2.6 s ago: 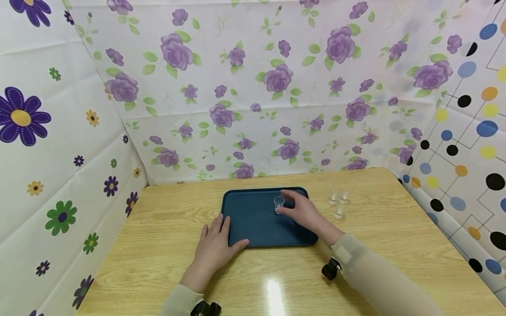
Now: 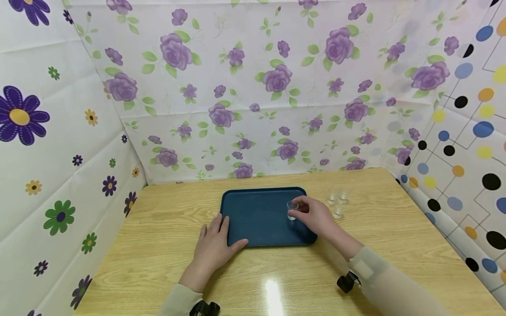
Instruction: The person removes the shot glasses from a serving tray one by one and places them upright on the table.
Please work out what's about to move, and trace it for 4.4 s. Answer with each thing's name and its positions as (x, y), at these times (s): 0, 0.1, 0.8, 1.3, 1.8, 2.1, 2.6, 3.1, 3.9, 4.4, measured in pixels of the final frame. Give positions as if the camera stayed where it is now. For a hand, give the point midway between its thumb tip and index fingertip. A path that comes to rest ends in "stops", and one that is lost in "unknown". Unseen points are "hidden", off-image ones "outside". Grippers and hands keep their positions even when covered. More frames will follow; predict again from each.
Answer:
clear shot glass: (292, 211) (294, 211) (317, 208) (333, 203) (348, 198) (354, 199) (358, 205) (353, 208) stops
right hand: (286, 207) (288, 207) (310, 204) (325, 198) (339, 193) (346, 193) (349, 199) (346, 201) stops

